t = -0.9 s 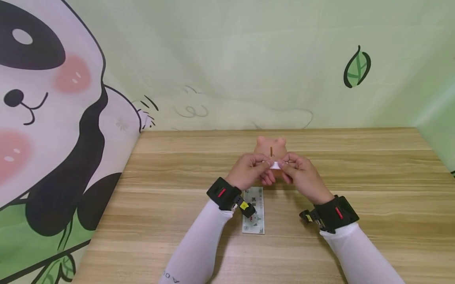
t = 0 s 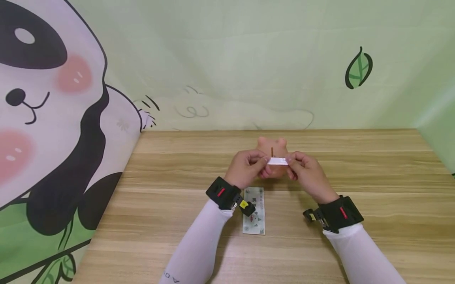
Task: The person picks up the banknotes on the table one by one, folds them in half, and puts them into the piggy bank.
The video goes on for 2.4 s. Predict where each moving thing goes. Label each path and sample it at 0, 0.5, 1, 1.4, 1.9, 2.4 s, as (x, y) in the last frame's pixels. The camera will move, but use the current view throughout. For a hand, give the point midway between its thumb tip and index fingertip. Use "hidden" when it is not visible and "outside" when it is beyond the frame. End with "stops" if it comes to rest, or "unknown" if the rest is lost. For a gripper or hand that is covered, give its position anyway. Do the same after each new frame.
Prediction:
white paper banknote: (278, 161) (277, 161) (280, 161) (282, 157) (287, 155) (289, 155)
left hand: (264, 160) (265, 160) (268, 160) (268, 159) (266, 155) (262, 151)

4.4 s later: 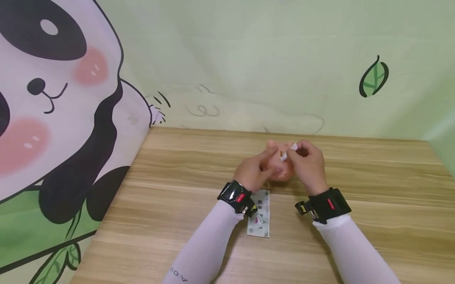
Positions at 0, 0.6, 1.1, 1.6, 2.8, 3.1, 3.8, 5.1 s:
right hand: (282, 151) (281, 148) (277, 148) (273, 149) (276, 148) (276, 150) (276, 152) (276, 154)

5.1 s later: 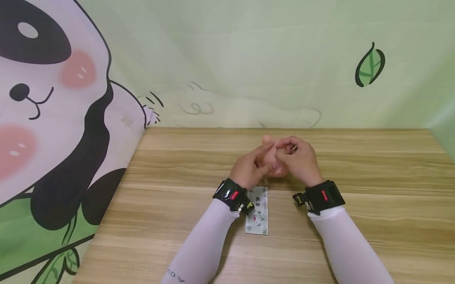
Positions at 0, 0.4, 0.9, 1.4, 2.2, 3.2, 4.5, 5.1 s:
white paper banknote: (257, 210) (257, 210) (257, 210) (257, 210) (257, 210) (257, 210) (256, 212) (267, 190)
left hand: (269, 152) (268, 152) (268, 153) (268, 152) (255, 159) (238, 189) (242, 195) (251, 176)
right hand: (272, 150) (270, 150) (270, 151) (272, 151) (276, 157) (271, 194) (267, 193) (275, 175)

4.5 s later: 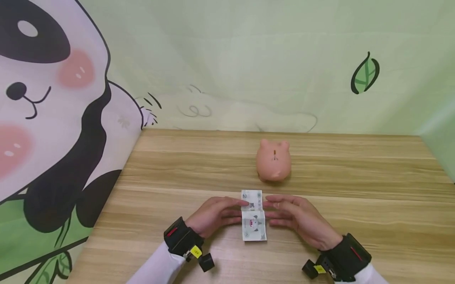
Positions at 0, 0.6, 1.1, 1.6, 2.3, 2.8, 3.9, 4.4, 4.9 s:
white paper banknote: (253, 215) (264, 193) (270, 163) (271, 159) (272, 158) (273, 166) (275, 160) stops
left hand: (240, 197) (249, 179) (257, 156) stops
right hand: (265, 196) (273, 179) (280, 153) stops

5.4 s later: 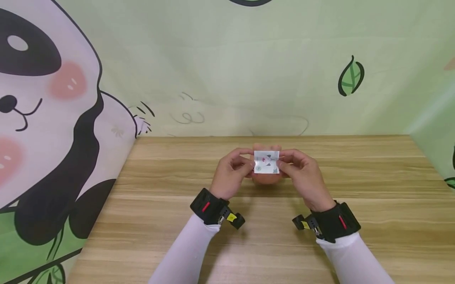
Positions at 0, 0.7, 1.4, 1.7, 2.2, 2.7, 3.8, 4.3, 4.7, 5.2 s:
left hand: (250, 158) (251, 160) (251, 159) (252, 160) (252, 161) (252, 160) (252, 162) (257, 165) (258, 166) (259, 168)
right hand: (270, 158) (272, 160) (270, 161) (271, 161) (270, 160) (270, 160) (267, 162) (266, 162) (262, 164) (263, 167)

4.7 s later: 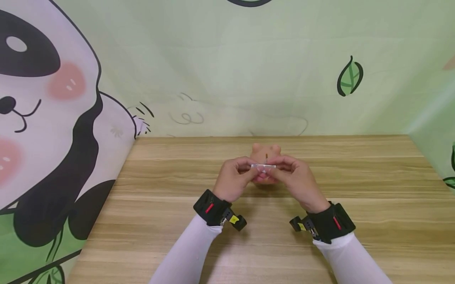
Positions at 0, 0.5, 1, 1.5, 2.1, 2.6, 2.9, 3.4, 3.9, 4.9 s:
white paper banknote: (264, 166) (265, 168) (264, 171) (264, 166) (264, 167) (264, 165) (267, 163) (282, 155) (285, 154) (279, 159)
left hand: (257, 167) (258, 168) (257, 166) (254, 164) (254, 164) (254, 162) (254, 162) (253, 158) (263, 169) (265, 170)
right hand: (261, 165) (263, 167) (264, 168) (265, 163) (267, 165) (266, 163) (264, 165) (277, 156) (280, 156) (274, 160)

